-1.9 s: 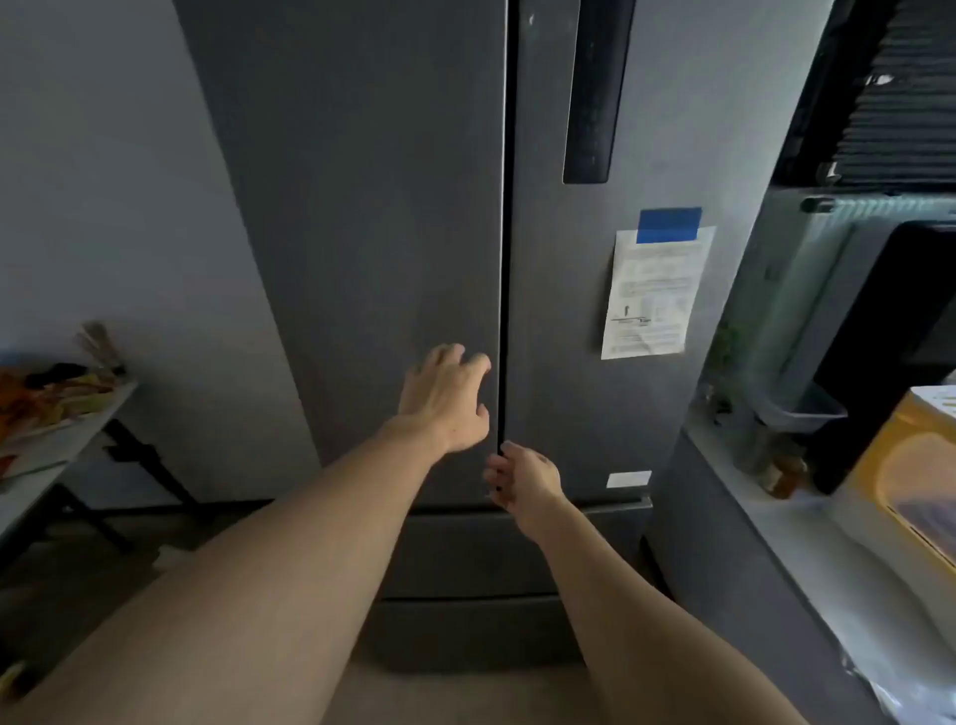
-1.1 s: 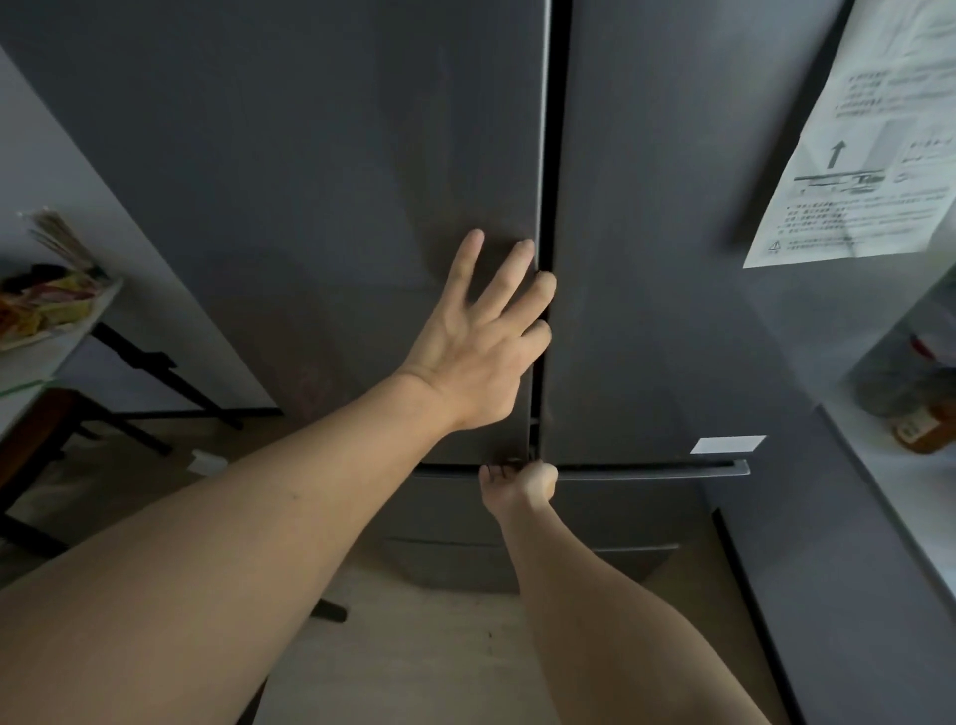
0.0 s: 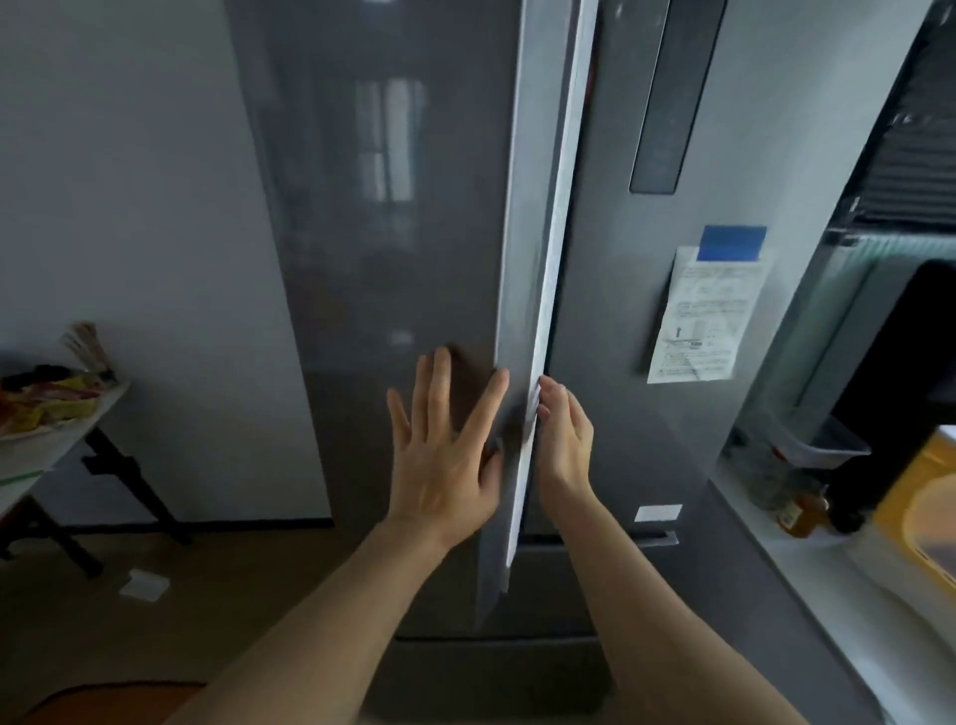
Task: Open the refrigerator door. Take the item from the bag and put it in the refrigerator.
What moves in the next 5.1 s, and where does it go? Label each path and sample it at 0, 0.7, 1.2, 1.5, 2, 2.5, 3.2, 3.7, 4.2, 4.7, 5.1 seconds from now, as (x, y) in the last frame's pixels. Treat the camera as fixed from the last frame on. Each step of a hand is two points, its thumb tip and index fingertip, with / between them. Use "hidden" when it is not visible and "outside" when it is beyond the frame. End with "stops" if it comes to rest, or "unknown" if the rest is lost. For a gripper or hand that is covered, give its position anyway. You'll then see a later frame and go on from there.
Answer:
left refrigerator door: (411, 254) (161, 195) (145, 178) (258, 154) (258, 154) (258, 154) (258, 154) (258, 154) (258, 154) (215, 171) (148, 166)
right refrigerator door with display panel: (695, 239) (695, 239) (695, 239) (718, 206) (724, 164) (814, 194) outside outside (945, 159) stops
left hand: (502, 451)/(496, 360) (221, 272)/outside (171, 249)/outside (561, 273)/(557, 250) (655, 111)/(603, 142) (874, 112)/(795, 117) outside outside (635, 149)/(630, 93) (74, 229)/outside outside
right hand: (544, 387)/(525, 382) (212, 370)/(240, 400) (353, 309)/(375, 359) (491, 306)/(486, 299) unknown

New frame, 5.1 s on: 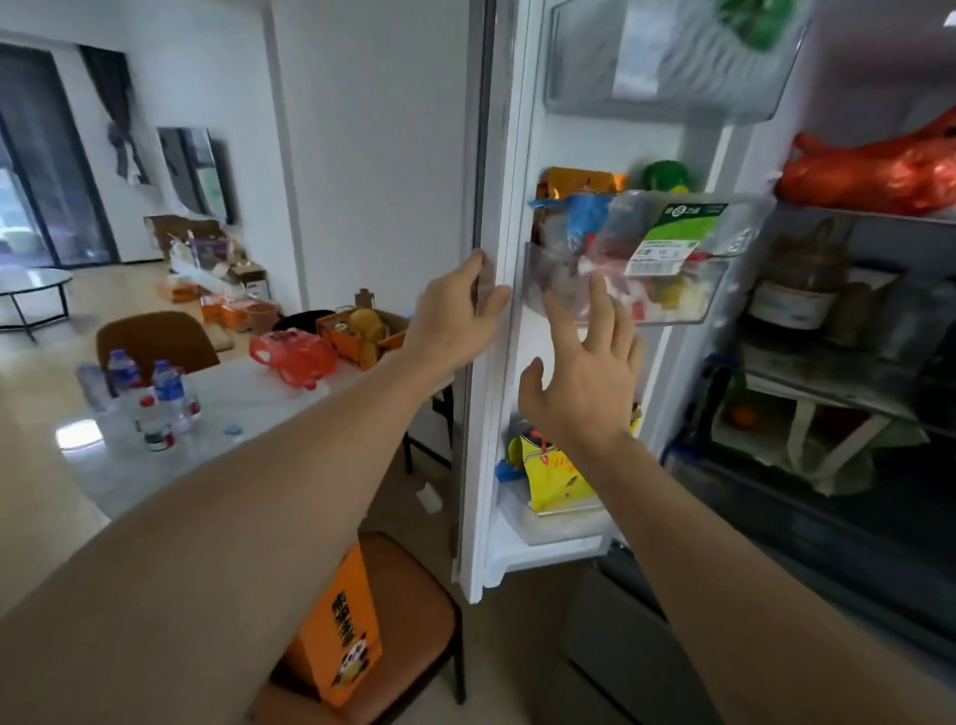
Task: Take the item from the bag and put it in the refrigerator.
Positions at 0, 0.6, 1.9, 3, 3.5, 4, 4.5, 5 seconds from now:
left refrigerator door: (597, 254) (552, 268) stops
red and white spouted pouch: hidden hidden (268, 527) (254, 514) (348, 532) (597, 580) (823, 466) (922, 362)
small clear bottle with white cap: hidden hidden hidden (280, 512) (364, 536) (678, 623) outside outside
left hand: (508, 287)/(494, 268) (353, 411)/(355, 421) (276, 535)/(273, 535) (270, 505)/(265, 505) unknown
right hand: (540, 371)/(556, 299) (361, 434)/(368, 400) (256, 555)/(251, 566) (289, 527)/(307, 520) unknown

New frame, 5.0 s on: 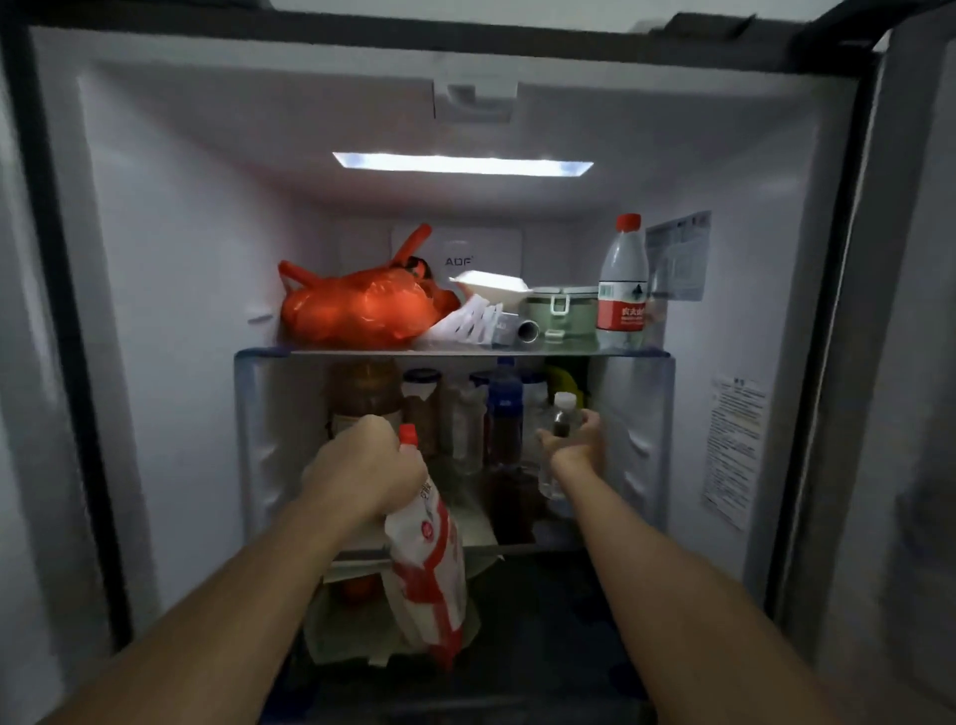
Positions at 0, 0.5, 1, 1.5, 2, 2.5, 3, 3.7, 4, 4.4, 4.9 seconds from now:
red and white spouted pouch: (426, 553) (436, 517) (370, 567) outside outside outside outside outside stops
left hand: (417, 454)/(405, 481) (434, 449)/(421, 478) (398, 480)/(387, 503) outside/(22, 712) outside outside outside unknown
right hand: (542, 428)/(571, 417) (543, 414)/(565, 415) (387, 603)/(367, 537) outside outside outside outside unknown

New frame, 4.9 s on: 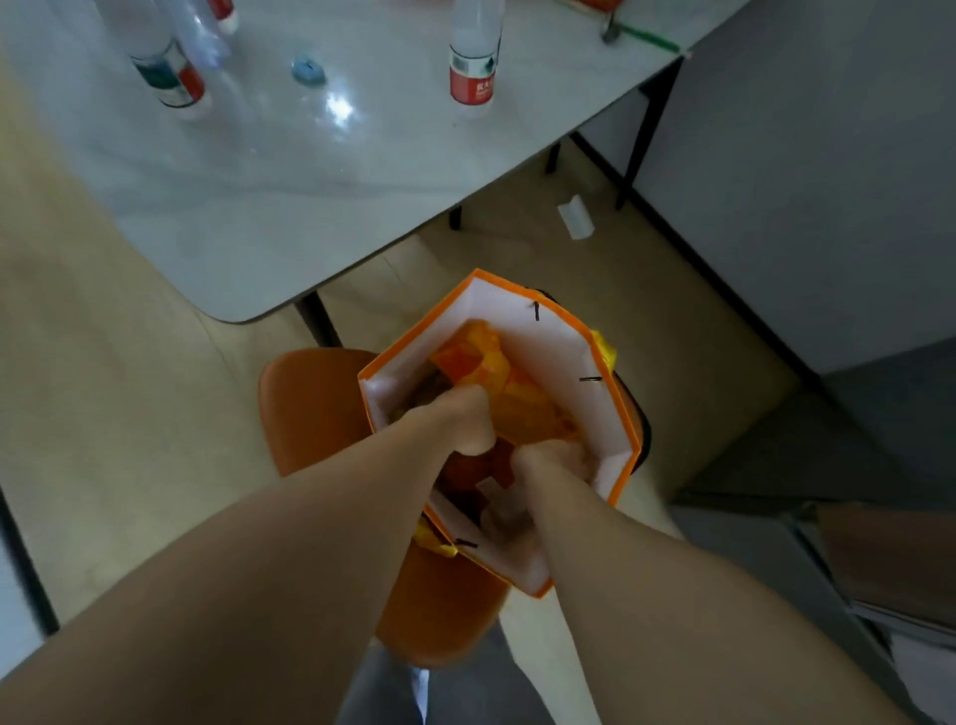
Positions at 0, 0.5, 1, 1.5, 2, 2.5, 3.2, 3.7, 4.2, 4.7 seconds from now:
small clear bottle with white cap: hidden hidden (543, 445) (548, 442) (575, 425) (846, 464) hidden hidden hidden hidden
clear box of tomatoes: (475, 471) (475, 471) (487, 478) (491, 483) (471, 419) (514, 391) hidden hidden hidden hidden
left hand: (475, 427)/(484, 434) (498, 442)/(510, 418) (465, 465)/(486, 433) (492, 470)/(503, 435) (495, 420)/(494, 390) (513, 319)/(507, 313) unknown
right hand: (535, 463)/(538, 458) (511, 470)/(525, 460) (547, 416)/(571, 400) (558, 414)/(584, 395) (571, 401)/(604, 405) outside unknown

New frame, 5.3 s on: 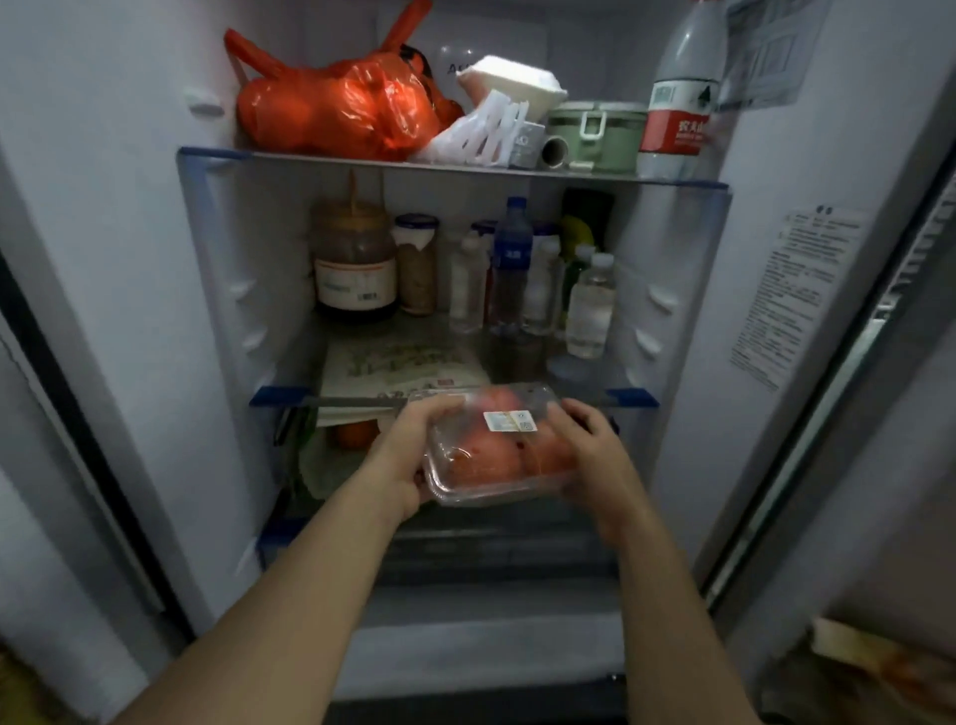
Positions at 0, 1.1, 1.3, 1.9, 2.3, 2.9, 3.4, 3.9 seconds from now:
clear box of tomatoes: (500, 444) (548, 439) (545, 440) (545, 440) (545, 440) hidden hidden hidden
left hand: (483, 404)/(475, 411) (538, 475)/(522, 429) (559, 504)/(530, 446) (513, 531)/(521, 526) outside unknown
right hand: (545, 404)/(548, 408) (578, 448)/(601, 442) (561, 475)/(567, 450) (533, 495)/(529, 485) outside unknown

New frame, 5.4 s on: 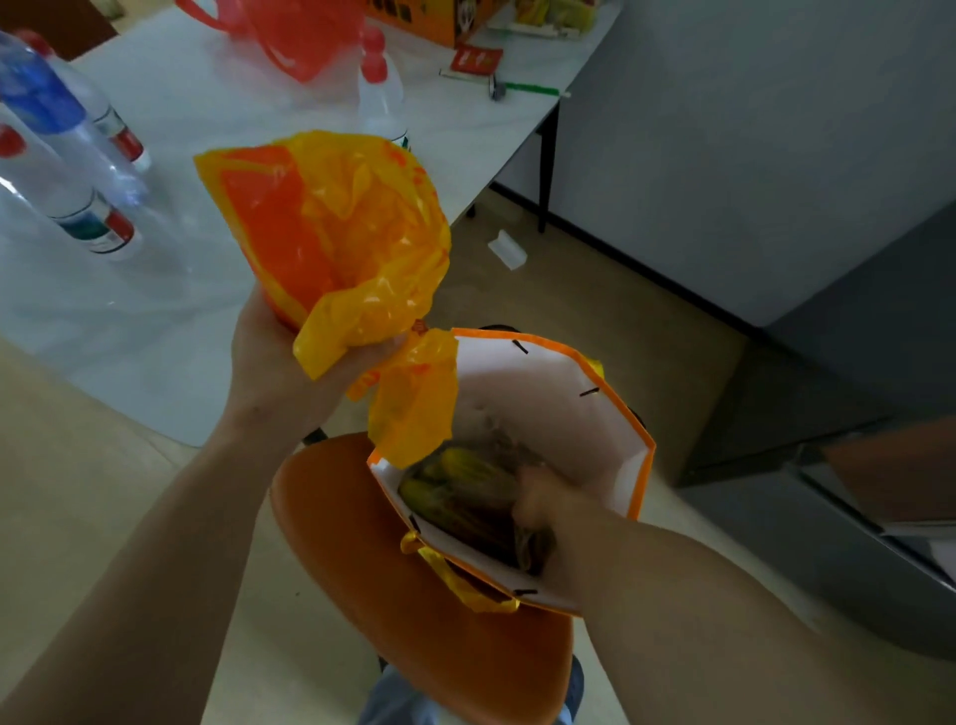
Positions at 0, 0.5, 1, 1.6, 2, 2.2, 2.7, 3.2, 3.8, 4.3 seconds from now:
knotted yellow-orange plastic bag: (344, 262) (374, 270) (406, 280) (431, 327) (453, 323) (448, 293) (377, 293) (359, 302) (370, 170) hidden
clear plastic bag of green vegetables: (471, 493) (475, 498) (480, 504) (515, 512) (572, 478) (591, 472) (574, 475) (572, 468) hidden hidden
orange tote bag with yellow handles: (515, 471) (515, 471) (515, 471) (515, 471) (548, 478) (560, 486) (544, 478) (523, 486) stops

